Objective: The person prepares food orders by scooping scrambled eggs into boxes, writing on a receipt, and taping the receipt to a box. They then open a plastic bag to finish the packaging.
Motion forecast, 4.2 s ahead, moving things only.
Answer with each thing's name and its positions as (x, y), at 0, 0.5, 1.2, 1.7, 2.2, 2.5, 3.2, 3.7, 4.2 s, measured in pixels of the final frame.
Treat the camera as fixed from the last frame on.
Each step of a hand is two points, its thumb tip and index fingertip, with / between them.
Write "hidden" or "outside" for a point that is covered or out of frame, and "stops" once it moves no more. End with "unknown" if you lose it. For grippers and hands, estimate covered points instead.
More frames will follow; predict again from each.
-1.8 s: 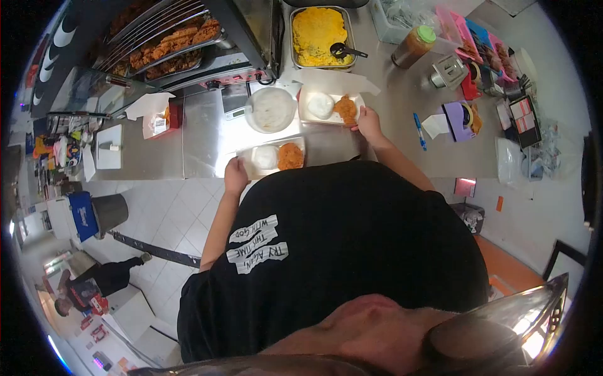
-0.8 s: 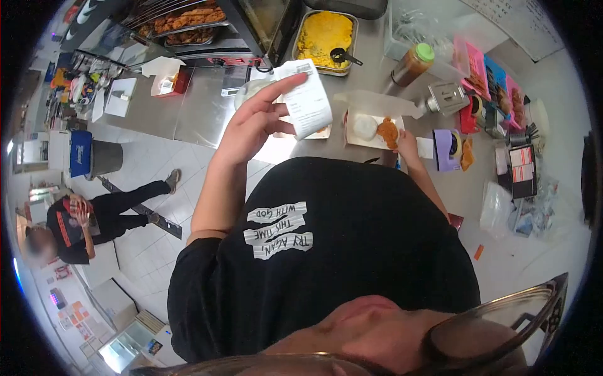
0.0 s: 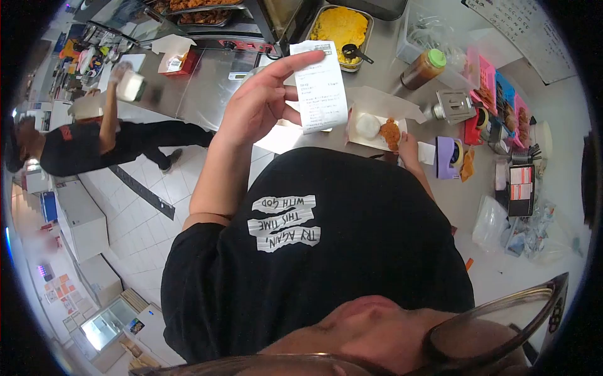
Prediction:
takeout box with chicken and rice: (376, 130) (386, 138) (361, 123) stops
white printed receipt: (320, 86) hidden hidden hidden (348, 96) (324, 50) (324, 53) (340, 55) (297, 45)
left hand: (282, 87)/(319, 58) (354, 138)/(349, 137) (361, 132)/(359, 129) (358, 135)/(361, 133) (335, 100)/(351, 83) (290, 61)/(309, 16) (279, 64)/(311, 18) (298, 60)/(331, 20) (256, 59)/(286, 16)
right hand: (404, 132)/(399, 138) (407, 143)/(405, 146) (406, 144)/(406, 147) (403, 147)/(404, 150) (395, 146)/(395, 146) (397, 141)/(397, 137) (417, 159)/(423, 152) (418, 156)/(423, 149) (411, 136)/(413, 130)

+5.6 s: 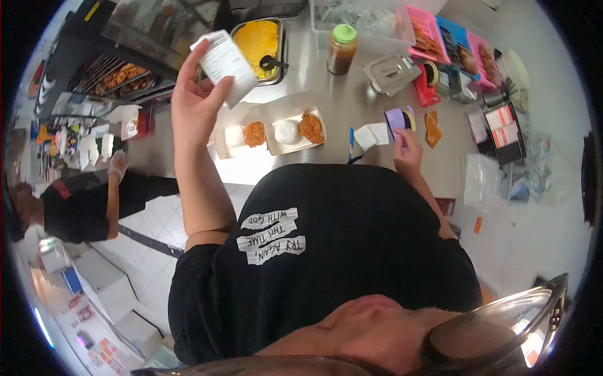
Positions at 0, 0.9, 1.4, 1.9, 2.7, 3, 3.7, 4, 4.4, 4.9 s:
white printed receipt: (227, 66) (238, 94) (238, 93) (248, 93) (237, 93) (239, 93) (238, 95) (241, 96) (243, 96) (214, 98)
black serving scoop: (271, 63) (262, 33) (242, 74) (252, 55) (306, 115) (304, 114) (255, 48) (261, 23) (252, 66) (263, 51)
left hand: (230, 77)/(209, 43) (234, 82)/(235, 85) (233, 79)/(236, 87) (242, 80)/(245, 87) (234, 80)/(237, 86) (235, 81)/(238, 87) (235, 82)/(239, 90) (237, 84)/(239, 90) (238, 83)/(241, 90) (211, 87)/(214, 91)
right hand: (398, 136)/(396, 132) (265, 38)/(270, 39) (250, 80)/(254, 79) (258, 55)/(259, 60) (312, 128)/(314, 123) (308, 135)/(308, 121) (261, 57)/(264, 55) (262, 35)/(266, 35) (257, 77)/(260, 76) (273, 54)/(274, 58)

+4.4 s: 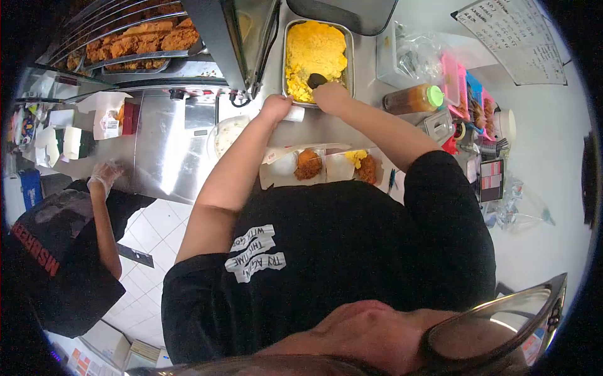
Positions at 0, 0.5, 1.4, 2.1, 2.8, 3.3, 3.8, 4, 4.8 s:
white printed receipt: (295, 114) (275, 116) (292, 112) (229, 165) (221, 221) (235, 232) (226, 228) (225, 223) (211, 253)
black serving scoop: (318, 82) (333, 65) (322, 86) (350, 99) (315, 152) (276, 151) (277, 149) (303, 107) (323, 78)
left hand: (292, 97)/(291, 105) (277, 102)/(273, 105) (288, 98)/(293, 100) (223, 175)/(224, 158) (218, 226)/(218, 209) (229, 236)/(231, 222) (221, 232)/(223, 219) (220, 225)/(221, 212) (208, 256)/(207, 244)
right hand: (324, 99)/(325, 97) (351, 78)/(347, 82) (335, 98)/(334, 97) (376, 123)/(370, 126) (340, 187)/(335, 191) (301, 182)/(293, 178) (301, 188)/(291, 180) (322, 163)/(317, 152) (250, 202)/(247, 199)

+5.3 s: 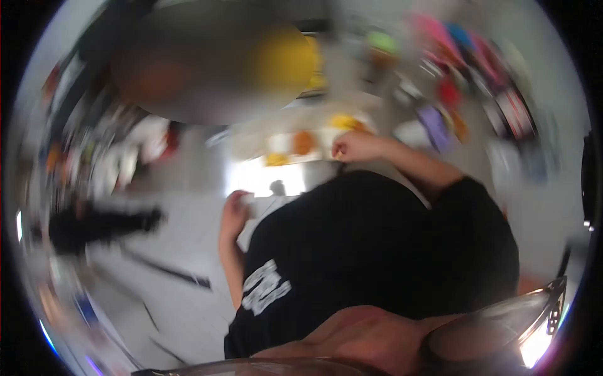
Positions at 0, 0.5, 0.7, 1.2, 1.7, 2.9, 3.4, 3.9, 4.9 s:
white printed receipt: (247, 199) (411, 146) (444, 144) (411, 163) (320, 238) hidden hidden hidden hidden
orange sauce packet: (458, 125) (462, 127) (464, 128) (468, 130) hidden (392, 130) (327, 141) (342, 150) (342, 150)
left hand: (244, 209)/(246, 195) (405, 145)/(417, 139) (437, 140)/(448, 139) (404, 168)/(414, 154) (321, 233)/(320, 227) (266, 277)/(268, 273) (255, 265)/(259, 260) (269, 243)/(272, 239) (310, 279)/(311, 278)
right hand: (341, 159)/(335, 155) (553, 270)/(553, 274) (513, 250)/(518, 256) (477, 135)/(477, 133) (447, 106)/(445, 103) (401, 128)/(398, 124) (325, 138)/(322, 139) (426, 89)/(427, 89) (378, 36)/(375, 31)

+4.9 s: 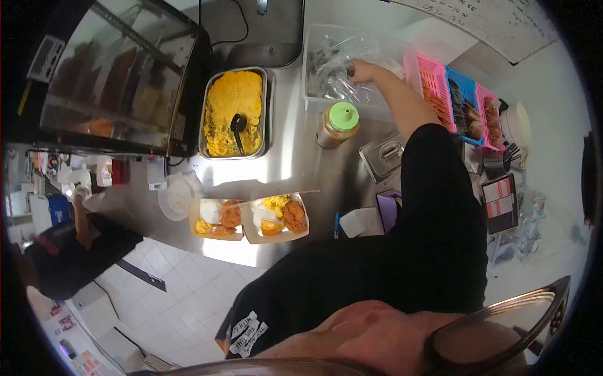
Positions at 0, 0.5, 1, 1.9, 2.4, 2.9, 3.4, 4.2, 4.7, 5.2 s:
white printed receipt: hidden hidden hidden hidden hidden hidden (255, 297) (333, 245) (328, 241) (329, 241)
blue pen: (336, 226) (336, 226) (336, 226) (336, 226) (336, 226) (336, 226) (336, 230) (352, 264) (344, 257) (348, 259)
clear packet of green garnish: hidden hidden hidden hidden (350, 72) (252, 223) (276, 224) stops
left hand: (241, 325)/(242, 322) (252, 334)/(253, 332) (250, 328)/(252, 326) (242, 322)/(243, 320) (249, 321)/(251, 320) (218, 316)/(221, 310) (248, 298)/(259, 282) (327, 256)/(330, 235) (324, 257)/(326, 234) unknown
right hand: (350, 75)/(348, 66) (348, 62)/(346, 60) (339, 87)/(335, 82) (342, 95)/(344, 91) (361, 76)/(360, 71) (248, 243)/(246, 232) (330, 233)/(340, 235) (354, 260)/(342, 261) (330, 244)/(334, 249) (339, 243)/(340, 248)

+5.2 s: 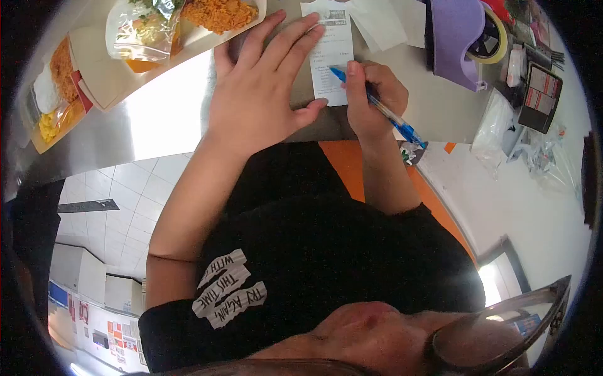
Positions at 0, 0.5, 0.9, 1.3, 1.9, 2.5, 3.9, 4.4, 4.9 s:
takeout box with chicken and rice: (165, 36) (165, 36) (165, 36) (165, 36) (165, 36) (165, 36) (185, 53) (201, 98) (200, 81)
white printed receipt: (335, 50) (334, 48) (339, 55) (335, 59) (337, 64) (353, 72) (407, 43) stops
blue pen: (377, 105) (372, 118) (397, 114) (378, 118) (389, 118) (453, 125) (459, 111) stops
right hand: (352, 64)/(353, 76) (337, 83)/(343, 90) (381, 75)/(377, 82) (345, 89)/(355, 96) (380, 79)/(376, 91) (434, 94)/(440, 60) (277, 89)/(291, 83) (282, 69)/(301, 59) (304, 41)/(311, 56)

